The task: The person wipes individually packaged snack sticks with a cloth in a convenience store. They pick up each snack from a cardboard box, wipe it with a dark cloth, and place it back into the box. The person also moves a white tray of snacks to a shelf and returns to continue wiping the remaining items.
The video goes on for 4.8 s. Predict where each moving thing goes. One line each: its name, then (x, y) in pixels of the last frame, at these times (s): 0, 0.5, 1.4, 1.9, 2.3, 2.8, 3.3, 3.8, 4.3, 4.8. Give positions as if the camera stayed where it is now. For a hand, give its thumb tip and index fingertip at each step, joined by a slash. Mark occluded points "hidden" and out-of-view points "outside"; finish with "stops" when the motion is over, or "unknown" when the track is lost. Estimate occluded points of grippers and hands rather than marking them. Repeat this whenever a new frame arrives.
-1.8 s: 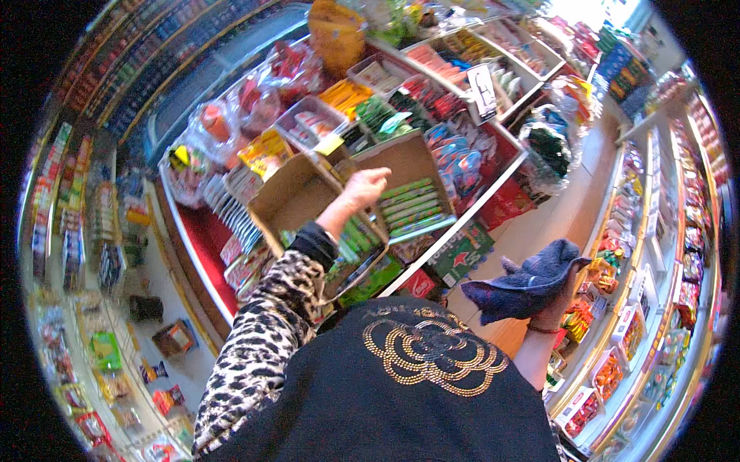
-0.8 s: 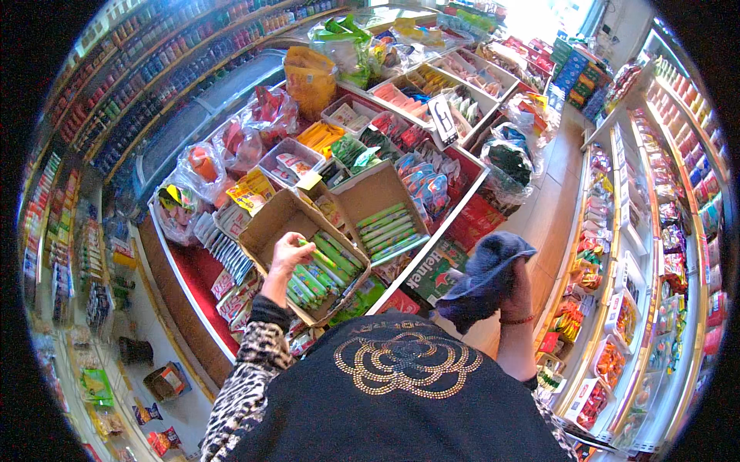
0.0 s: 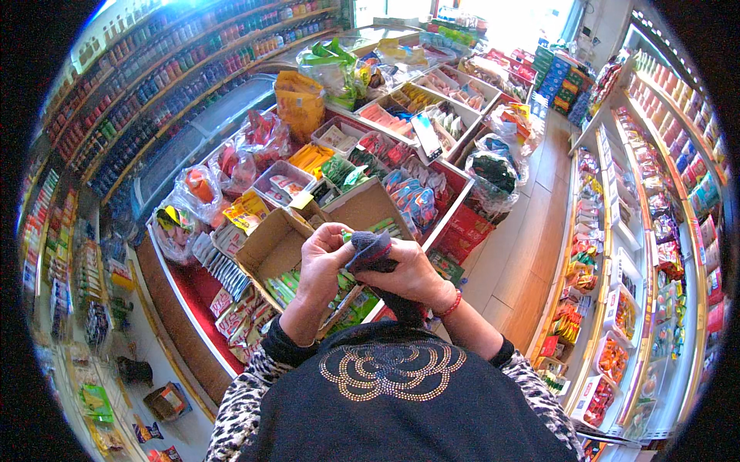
dark blue plaid cloth: (379, 263) (434, 290) (442, 281) (484, 299) (478, 292) (466, 292) (466, 290) (383, 242) (393, 260) (432, 281)
green wrapped snack stick: (350, 239) (343, 236) (410, 276) (381, 236) (372, 230) stops
green wrapped snack stick: hidden hidden hidden hidden hidden hidden (326, 272) (349, 240) (367, 240) (371, 232)
left hand: (356, 238)/(349, 230) (299, 204)/(305, 194) (405, 283)/(411, 260) (377, 245)/(384, 232) (357, 242)/(361, 231) (318, 258)/(310, 250) (319, 255)/(316, 255) (351, 239)/(342, 231) (365, 236)/(360, 228) (373, 221)/(386, 214)
right hand: (362, 279)/(360, 255) (422, 276)/(414, 262) (453, 244)/(445, 244) (509, 262)/(495, 262) (499, 252)/(486, 253) (482, 252)/(469, 256) (478, 254)/(465, 254) (379, 256)/(372, 241) (381, 280)/(379, 250) (418, 278)/(413, 265)

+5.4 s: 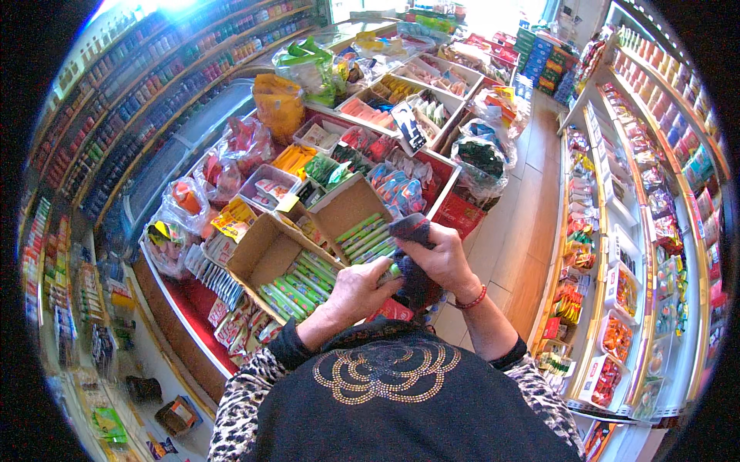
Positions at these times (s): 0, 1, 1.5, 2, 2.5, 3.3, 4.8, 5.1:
dark blue plaid cloth: (414, 256) (472, 267) (453, 275) (459, 284) (351, 247) (410, 287) (472, 267) (450, 261)
green wrapped snack stick: (391, 274) (358, 218) (353, 221) (353, 221) hidden hidden hidden hidden
green wrapped snack stick: hidden hidden hidden (305, 279) (326, 240) (333, 238) (358, 217) (349, 217)
left hand: (403, 284)/(391, 270) (344, 216)/(348, 207) (293, 284)/(291, 277) (300, 268)/(298, 263) (330, 232)/(330, 234) (333, 227)/(351, 228) (348, 221)/(351, 214) (346, 235)/(347, 225)
right hand: (401, 242)/(398, 228) (480, 234)/(472, 234) (456, 243)/(448, 241) (460, 253)/(452, 249) (340, 276)/(336, 246) (393, 275)/(387, 263) (478, 234)/(472, 235) (452, 223)/(442, 225)

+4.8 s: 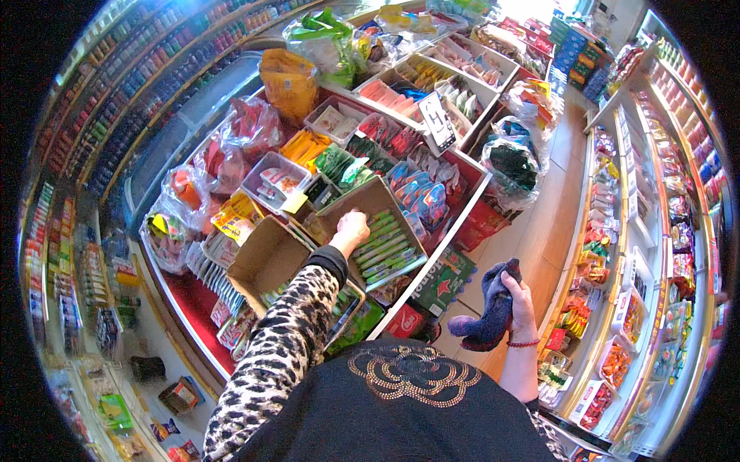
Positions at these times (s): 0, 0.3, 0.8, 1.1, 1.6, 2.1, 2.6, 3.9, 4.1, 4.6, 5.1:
dark blue plaid cloth: (493, 310) (471, 308) (429, 292) (444, 314) (450, 309) (439, 304) (395, 297) (477, 354) (474, 351) (478, 330) (501, 326)
left hand: (361, 225)/(365, 217) (358, 254)/(360, 240) (382, 317)/(396, 299) (402, 359)/(416, 335) (419, 290)/(420, 252) (406, 287)/(436, 285) (370, 262)/(395, 251) (488, 339)/(489, 324) (493, 323)/(488, 312) (459, 348)/(480, 311) (291, 290)/(291, 283)
right hand: (506, 275)/(498, 272) (480, 266)/(468, 264) (481, 276)/(462, 245) (481, 275)/(468, 248) (514, 300)/(462, 266) (474, 313)/(458, 295) (497, 314)/(478, 302) (457, 331)/(458, 295) (467, 337)/(463, 292) (506, 315)/(470, 282) (545, 317)/(528, 288)

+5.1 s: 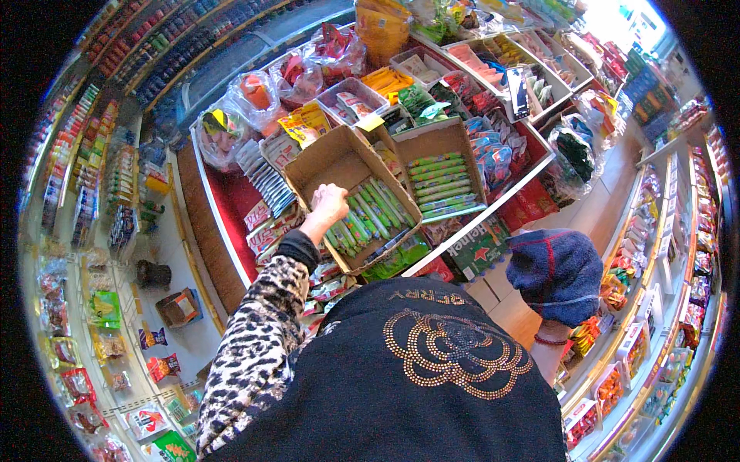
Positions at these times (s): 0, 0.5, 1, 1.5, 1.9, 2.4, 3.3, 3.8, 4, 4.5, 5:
dark blue plaid cloth: (555, 275) (550, 258) (482, 218) (504, 258) (525, 252) (536, 234) (548, 239) (535, 253) (542, 260) (506, 234) (485, 232)
green wrapped snack stick: hidden (361, 212) (465, 181) (477, 193) (441, 169) (478, 232) (433, 152) (433, 152) (433, 152) (433, 152) hidden
green wrapped snack stick: hidden hidden hidden hidden hidden hidden hidden hidden (338, 230) (392, 211) (461, 184)
left hand: (345, 203)/(346, 197) (359, 204)/(355, 194) (480, 188)/(477, 182) (482, 202)/(492, 196) (455, 163)/(463, 158) (475, 240)/(481, 220) (403, 146)/(407, 142) (335, 215)/(334, 211) (331, 224)/(331, 215) (384, 195)/(379, 180) (458, 189)/(457, 173)
right hand: (597, 272)/(585, 244) (576, 254)/(559, 235) (465, 205)/(468, 175) (467, 244)/(471, 208) (507, 232)/(515, 213) (521, 226)/(526, 206) (540, 232)/(548, 217) (563, 227)/(543, 218) (523, 259)/(537, 230) (485, 202)/(478, 201) (469, 234)/(466, 199)

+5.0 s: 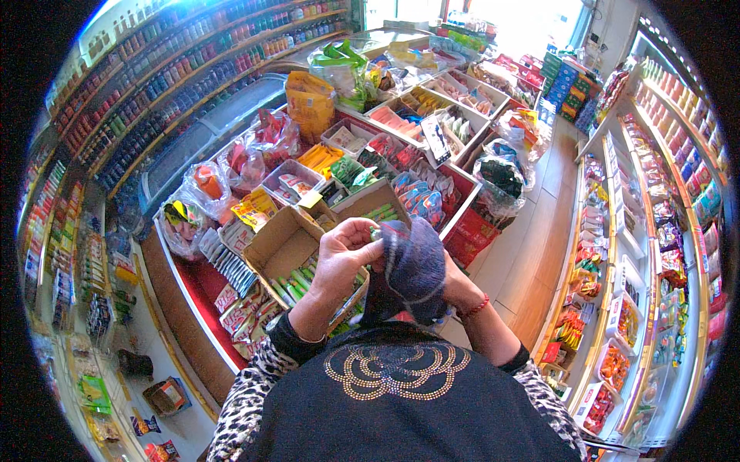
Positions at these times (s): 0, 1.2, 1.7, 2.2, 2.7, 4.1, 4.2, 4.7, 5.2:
dark blue plaid cloth: (410, 268) (458, 256) (488, 280) (476, 262) (467, 278) (427, 286) (438, 292) (434, 262) (438, 260)
green wrapped snack stick: (378, 236) (416, 269) (367, 207) (364, 207) (364, 207) hidden hidden hidden hidden
green wrapped snack stick: hidden hidden hidden hidden (312, 287) (384, 248) (390, 258) (402, 273) (406, 263)
left hand: (379, 240)/(376, 227) (409, 281)/(411, 260) (363, 215)/(365, 208) (322, 235)/(322, 229) (300, 295)/(306, 287) (387, 255)/(388, 240) (379, 245)/(381, 232) (418, 272)/(422, 254) (416, 270)/(417, 261)
right hand: (396, 273)/(389, 246) (453, 243)/(453, 229) (482, 268)/(485, 256) (457, 269)/(467, 242) (448, 287)/(455, 256) (426, 288)/(412, 259) (429, 293)/(420, 265) (428, 257)/(428, 236) (426, 250)/(428, 242)

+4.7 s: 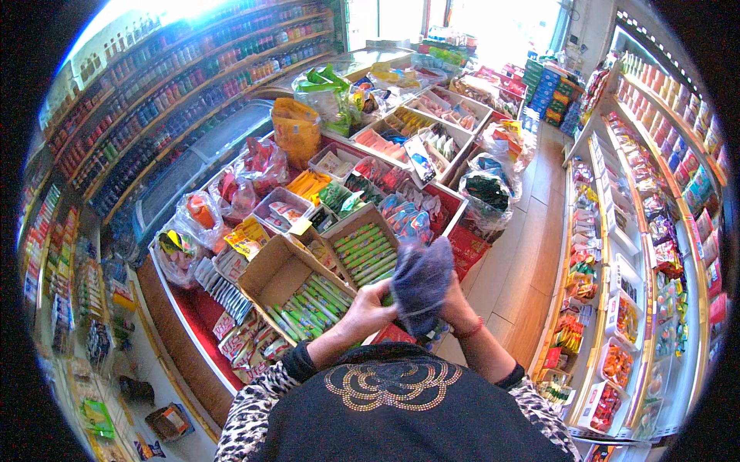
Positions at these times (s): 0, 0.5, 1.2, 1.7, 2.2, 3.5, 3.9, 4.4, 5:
dark blue plaid cloth: (421, 283) (425, 281) (476, 292) (464, 289) (461, 296) (429, 274) (402, 296) (419, 308) (426, 284)
green wrapped snack stick: (390, 296) (393, 286) (355, 231) (354, 229) (355, 226) hidden hidden hidden hidden
green wrapped snack stick: hidden hidden hidden hidden hidden (362, 297) (368, 261) (381, 262) (392, 297)
left hand: (405, 295)/(409, 277) (403, 292)/(405, 283) (353, 240)/(352, 233) (352, 246)/(357, 232) (361, 241)/(360, 231) (360, 292)/(354, 283) (386, 261)/(380, 267) (381, 260)/(390, 254) (402, 306)/(405, 286)
right hand: (414, 279)/(413, 258) (413, 272)/(414, 264) (466, 284)/(470, 277) (467, 269)/(459, 270) (468, 271)/(458, 272) (415, 270)/(413, 267) (393, 301)/(388, 273) (411, 302)/(412, 284) (429, 268)/(421, 253)

